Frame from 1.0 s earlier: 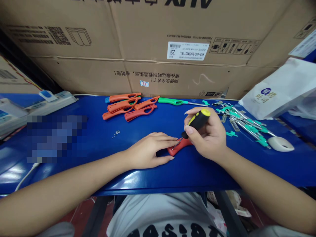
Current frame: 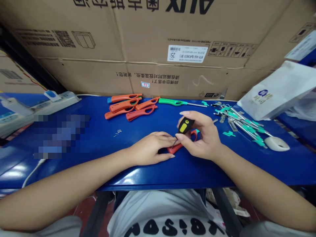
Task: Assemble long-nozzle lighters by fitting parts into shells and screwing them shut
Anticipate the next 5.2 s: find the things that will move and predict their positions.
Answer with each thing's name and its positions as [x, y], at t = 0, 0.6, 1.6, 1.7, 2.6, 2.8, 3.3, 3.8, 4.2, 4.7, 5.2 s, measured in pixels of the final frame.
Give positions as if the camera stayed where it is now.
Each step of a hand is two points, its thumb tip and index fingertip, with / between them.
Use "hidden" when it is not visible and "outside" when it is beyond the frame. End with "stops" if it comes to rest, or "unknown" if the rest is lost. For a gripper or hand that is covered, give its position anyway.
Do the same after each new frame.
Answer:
black and yellow screwdriver: [185, 126] [189, 126] [185, 129] [192, 131] [185, 126] [191, 129] [187, 128] [184, 127] [184, 125] [188, 129] [187, 128]
right hand: [177, 137]/[183, 113] [181, 135]/[184, 113] [187, 134]/[182, 117] [184, 135]/[184, 119] [188, 131]/[180, 114] [185, 134]/[182, 116] [188, 133]/[181, 113] [187, 131]/[177, 115] [184, 130]/[180, 111] [181, 135]/[178, 118] [187, 134]/[179, 116]

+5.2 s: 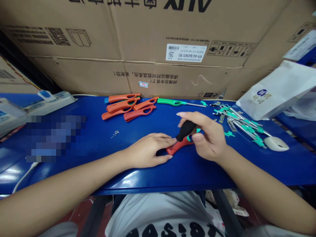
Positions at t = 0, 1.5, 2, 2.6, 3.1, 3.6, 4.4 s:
right hand: [186, 135]/[178, 116] [180, 139]/[175, 125] [186, 134]/[176, 117] [184, 134]/[176, 117] [180, 136]/[171, 122] [178, 137]/[171, 122] [186, 130]/[172, 115]

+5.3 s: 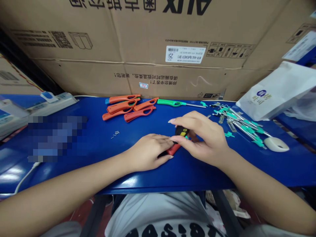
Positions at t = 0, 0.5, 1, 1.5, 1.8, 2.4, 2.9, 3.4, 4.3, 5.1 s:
black and yellow screwdriver: [181, 132] [176, 137] [177, 134] [222, 101] [213, 101] [205, 112] [189, 114] [202, 115] [202, 116] hidden
red long-nozzle lighter: [175, 147] [174, 148] [175, 147] [180, 140] [180, 141] [162, 134] [166, 106] [172, 99] [169, 99] [170, 99]
left hand: [171, 156]/[172, 153] [172, 155]/[173, 152] [171, 156]/[172, 153] [163, 155]/[174, 144] [168, 150]/[173, 136] [149, 139]/[152, 135] [163, 112]/[159, 110] [167, 102]/[166, 100] [163, 103]/[162, 99] [165, 103]/[165, 98]
right hand: [175, 136]/[169, 123] [177, 140]/[166, 131] [176, 138]/[168, 128] [234, 87]/[235, 77] [218, 86]/[212, 93] [200, 102]/[206, 101] [184, 115]/[185, 116] [202, 117]/[201, 116] [196, 113]/[199, 106] [199, 109]/[203, 107]

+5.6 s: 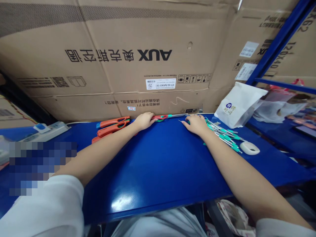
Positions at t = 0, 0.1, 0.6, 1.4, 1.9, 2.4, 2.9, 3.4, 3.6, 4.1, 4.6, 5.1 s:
red lighter shell half: hidden hidden hidden hidden [130, 133] [148, 148] [150, 144] [147, 143] [146, 144] [150, 147] [155, 149] [154, 148]
red lighter shell half: hidden hidden hidden hidden [131, 135] [148, 151] [150, 151] [152, 152] [149, 163] [150, 161] [155, 161] [154, 160]
left hand: [156, 120]/[154, 118] [156, 119]/[153, 118] [153, 118]/[153, 116] [155, 122]/[158, 116] [134, 137]/[131, 131] [143, 153]/[148, 145] [147, 156]/[148, 136] [143, 149]/[144, 140] [145, 150]/[146, 142] [145, 160]/[150, 155] [145, 158]/[150, 157] [147, 171]/[158, 157]
right hand: [183, 122]/[186, 122] [181, 124]/[185, 122] [184, 124]/[185, 122] [184, 124]/[184, 122] [174, 128]/[179, 132] [156, 155]/[153, 146] [159, 139]/[162, 145] [158, 146]/[161, 152] [156, 155]/[155, 152] [158, 155]/[159, 154] [206, 124]/[209, 119] [210, 115]/[210, 114]

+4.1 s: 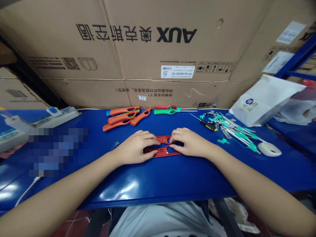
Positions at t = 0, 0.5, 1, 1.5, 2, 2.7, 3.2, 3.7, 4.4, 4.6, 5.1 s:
metal nozzle tube with wires: hidden hidden [227, 106] [194, 114] [180, 131] [178, 135] [176, 141] [175, 139] [176, 146] [177, 148] [178, 150]
left hand: [157, 152]/[162, 146] [157, 149]/[161, 149] [159, 162]/[170, 149] [158, 156]/[167, 145] [158, 157]/[166, 149] [156, 143]/[160, 139] [156, 143]/[159, 141] [156, 144]/[159, 141] [157, 148]/[159, 148] stops
right hand: [170, 147]/[171, 146] [221, 120]/[224, 115] [227, 111]/[227, 109] [191, 116]/[191, 117] [179, 131]/[179, 133] [176, 138]/[180, 142] [176, 146]/[172, 144] [177, 140]/[170, 141] [178, 147]/[173, 145] [180, 149]/[178, 150] [180, 150]/[175, 153]

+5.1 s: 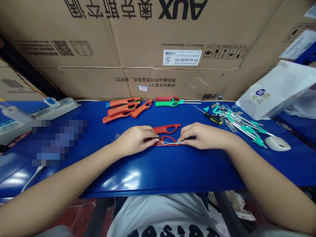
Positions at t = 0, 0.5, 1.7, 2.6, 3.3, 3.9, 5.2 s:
metal nozzle tube with wires: [180, 143] [180, 142] [182, 142] [183, 141] [181, 142] [178, 133] [170, 148]
left hand: [157, 140]/[160, 140] [159, 140]/[162, 140] [160, 142]/[163, 140] [162, 148]/[165, 139] [162, 148]/[164, 140] [159, 138]/[162, 131] [166, 150]/[168, 148]
right hand: [182, 144]/[177, 147] [182, 141]/[183, 147] [187, 139]/[190, 146] [189, 139]/[192, 146] [189, 143]/[189, 148] [179, 135]/[179, 138] [172, 150]/[172, 152]

